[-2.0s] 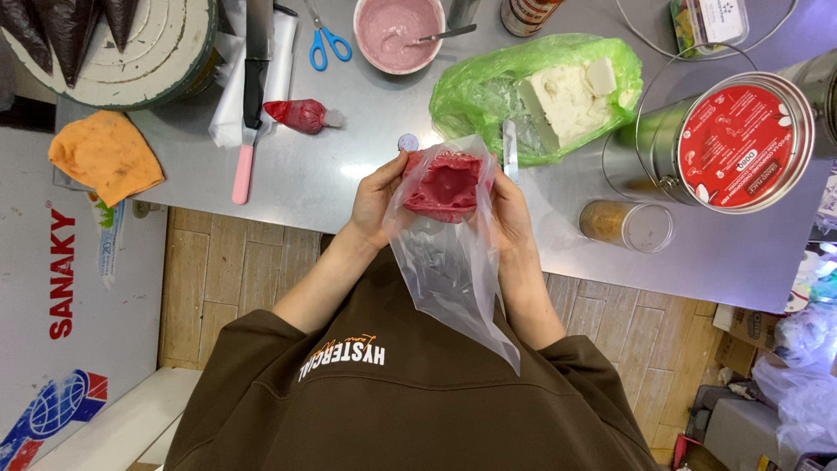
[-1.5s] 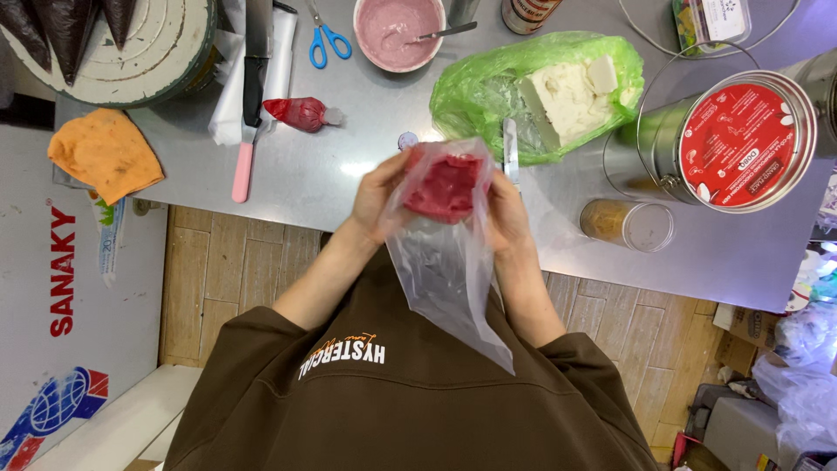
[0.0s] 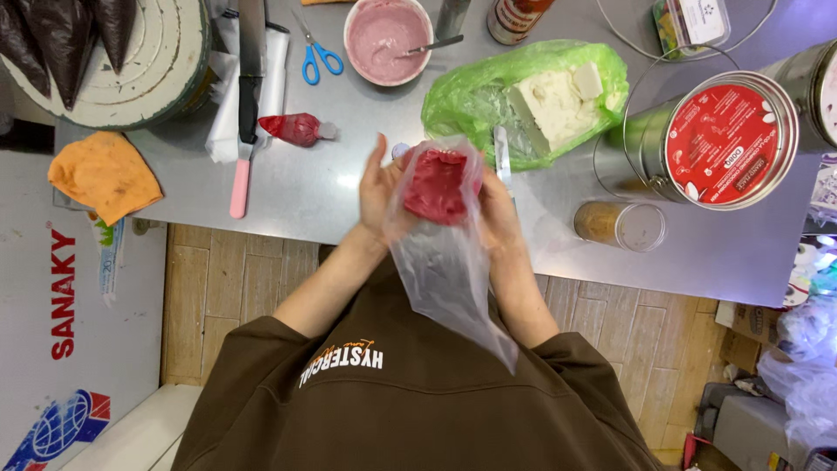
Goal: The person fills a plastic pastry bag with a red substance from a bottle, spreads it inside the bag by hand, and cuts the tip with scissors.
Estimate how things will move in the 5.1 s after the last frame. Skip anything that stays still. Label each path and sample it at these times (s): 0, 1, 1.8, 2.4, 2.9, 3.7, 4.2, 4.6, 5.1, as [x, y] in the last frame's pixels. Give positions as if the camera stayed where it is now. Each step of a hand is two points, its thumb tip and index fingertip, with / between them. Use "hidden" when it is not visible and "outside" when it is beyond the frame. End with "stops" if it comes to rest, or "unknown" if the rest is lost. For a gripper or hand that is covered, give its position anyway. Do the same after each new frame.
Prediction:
large clear pastry bag with red cream: [437, 194] [440, 191] [445, 208] [444, 198] [344, 178] [377, 166] [418, 161] [421, 160] [427, 157]
white bottle of red coloring: [518, 17] [518, 17] [518, 17] [518, 17] [518, 17] outside [534, 5] [529, 13] [530, 18]
left hand: [380, 141]/[439, 150] [409, 154]/[447, 153] [453, 221]/[442, 142] [452, 192]/[450, 147] [369, 207]/[363, 145] [384, 162]/[386, 120] [441, 178]/[423, 120] [441, 178]/[424, 126] [441, 174]/[420, 127]
right hand: [473, 164]/[457, 154] [478, 161]/[457, 156] [482, 165]/[468, 154] [480, 166]/[461, 157] [525, 49]/[545, 29] outside [571, 11]/outside [579, 14]/outside [598, 6]/outside

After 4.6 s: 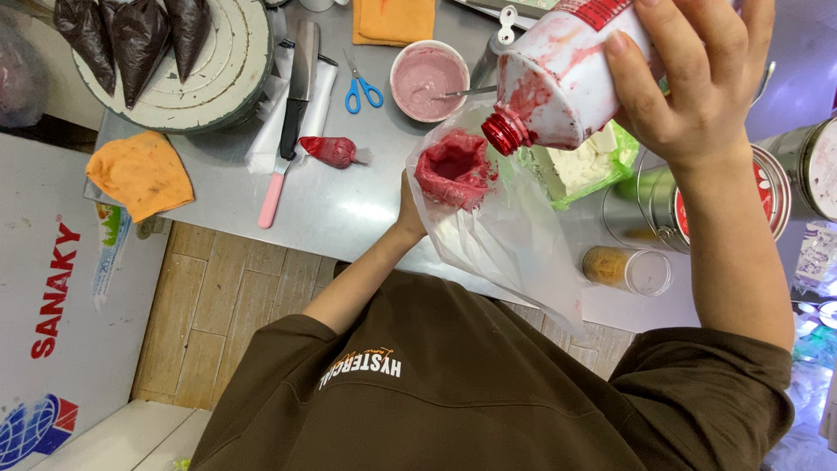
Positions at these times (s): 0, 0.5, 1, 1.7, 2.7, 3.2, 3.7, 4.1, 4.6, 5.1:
large clear pastry bag with red cream: [455, 181] [457, 179] [455, 178] [456, 179] [411, 181] [448, 143] [477, 161] [492, 191] [426, 197] [404, 208]
white bottle of red coloring: [579, 63] [577, 67] [583, 65] [558, 90] [552, 51] [582, 64] stops
left hand: [473, 198]/[461, 150] [468, 195]/[453, 151] [470, 189]/[467, 150] [474, 194]/[457, 141] [432, 202]/[416, 145] [448, 172]/[424, 123] [439, 144]/[447, 148] [378, 121]/[399, 129] [415, 211]/[410, 185] [425, 227]/[423, 195]
right hand: [622, 67]/[622, 42] [638, 63]/[621, 46] [636, 59]/[633, 31] [568, 140]/[577, 29] [523, 72]/[595, 39] [515, 158]/[513, 99] [548, 177]/[564, 94] [556, 172]/[539, 170] [504, 217]/[492, 190] [497, 269]/[498, 259]

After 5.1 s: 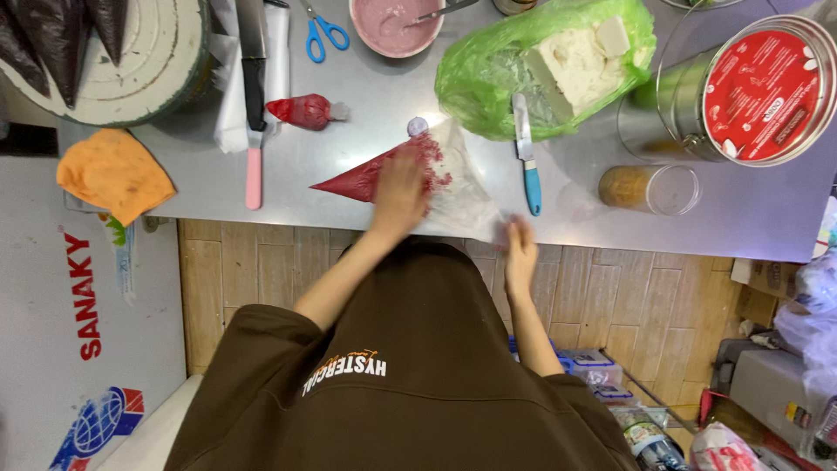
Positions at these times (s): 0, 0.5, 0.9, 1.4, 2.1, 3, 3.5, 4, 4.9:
large clear pastry bag with red cream: [403, 175] [396, 169] [395, 173] [389, 173] [394, 177] [393, 171] [393, 177] [389, 175] [385, 177]
left hand: [428, 193]/[421, 158] [439, 199]/[436, 165] [425, 206]/[407, 154] [430, 214]/[429, 177] [407, 201]/[393, 174] [420, 187]/[420, 154] [402, 177]/[396, 146] [439, 180]/[437, 144] [430, 191]/[421, 151]
right hand: [513, 228]/[513, 216] [439, 188]/[454, 159] [434, 190]/[455, 159] [438, 186]/[454, 159] [440, 187]/[455, 160] [443, 187]/[454, 158] [441, 190]/[451, 160] stops

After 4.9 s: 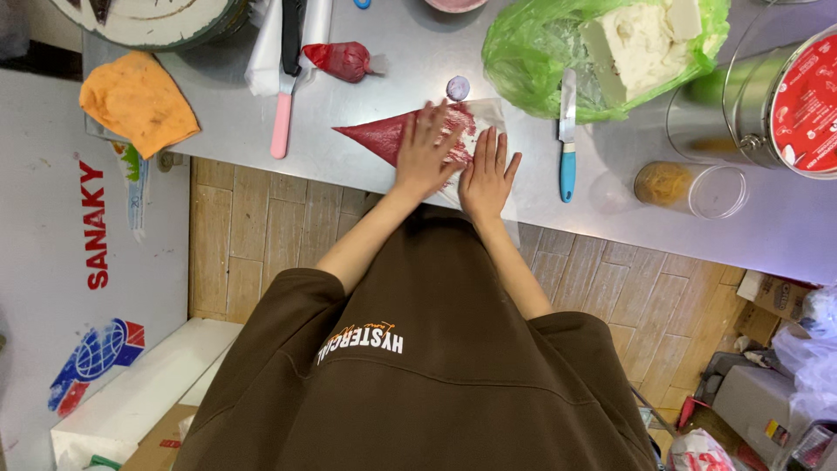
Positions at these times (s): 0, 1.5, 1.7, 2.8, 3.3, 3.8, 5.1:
left hand: [461, 161]/[457, 115] [435, 169]/[431, 131] [451, 197]/[451, 156] [409, 186]/[407, 154] [444, 200]/[449, 163] [457, 191]/[460, 150] [438, 149]/[430, 111]

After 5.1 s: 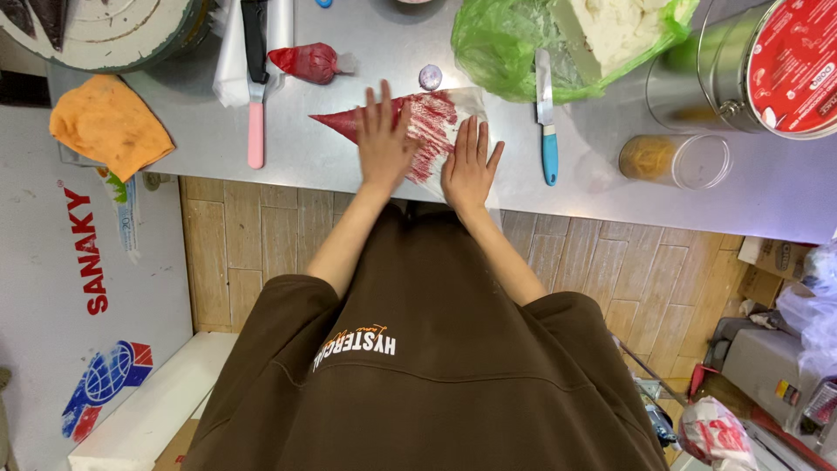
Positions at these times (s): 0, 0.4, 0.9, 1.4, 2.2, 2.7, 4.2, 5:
large clear pastry bag with red cream: [399, 132] [397, 141] [399, 145] [397, 152] [509, 141] [424, 179] [586, 118] [543, 125]
left hand: [425, 143]/[413, 105] [428, 142]/[423, 104] [430, 135]/[422, 98] [398, 160]/[387, 110] [504, 153]/[531, 99] [562, 206]/[562, 166] [560, 153]/[560, 65] [551, 163]/[525, 68]
right hand: [452, 156]/[468, 121] [453, 158]/[465, 124] [454, 160]/[465, 125] [462, 185]/[458, 159] [454, 151]/[459, 97] [402, 146]/[373, 141] [667, 86]/[632, 8] [641, 102]/[573, 35]

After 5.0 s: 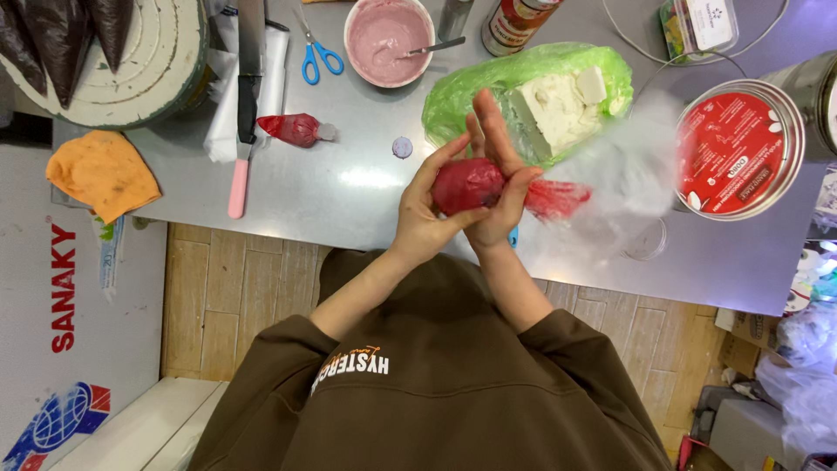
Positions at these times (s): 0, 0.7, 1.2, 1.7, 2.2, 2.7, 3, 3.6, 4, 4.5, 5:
large clear pastry bag with red cream: [472, 187] [471, 191] [450, 178] [487, 187] [496, 199] [499, 190] [498, 201] [489, 209] [485, 205] [453, 232] [492, 212]
left hand: [483, 218]/[460, 139] [449, 218]/[439, 153] [418, 160]/[382, 104] [479, 205]/[498, 172] [491, 217]/[500, 171] [484, 226]/[482, 165] [486, 228]/[478, 164] [489, 253]/[464, 161] [472, 238]/[445, 150] [451, 235]/[443, 148] [479, 230]/[485, 189]
right hand: [542, 175]/[488, 120] [548, 153]/[505, 88] [495, 181]/[462, 129] [521, 171]/[511, 110] [531, 177]/[518, 118] [545, 184]/[540, 124] [543, 186]/[531, 122] [580, 201]/[520, 191] [554, 207]/[533, 116] [487, 219]/[437, 161] [536, 191]/[525, 126]

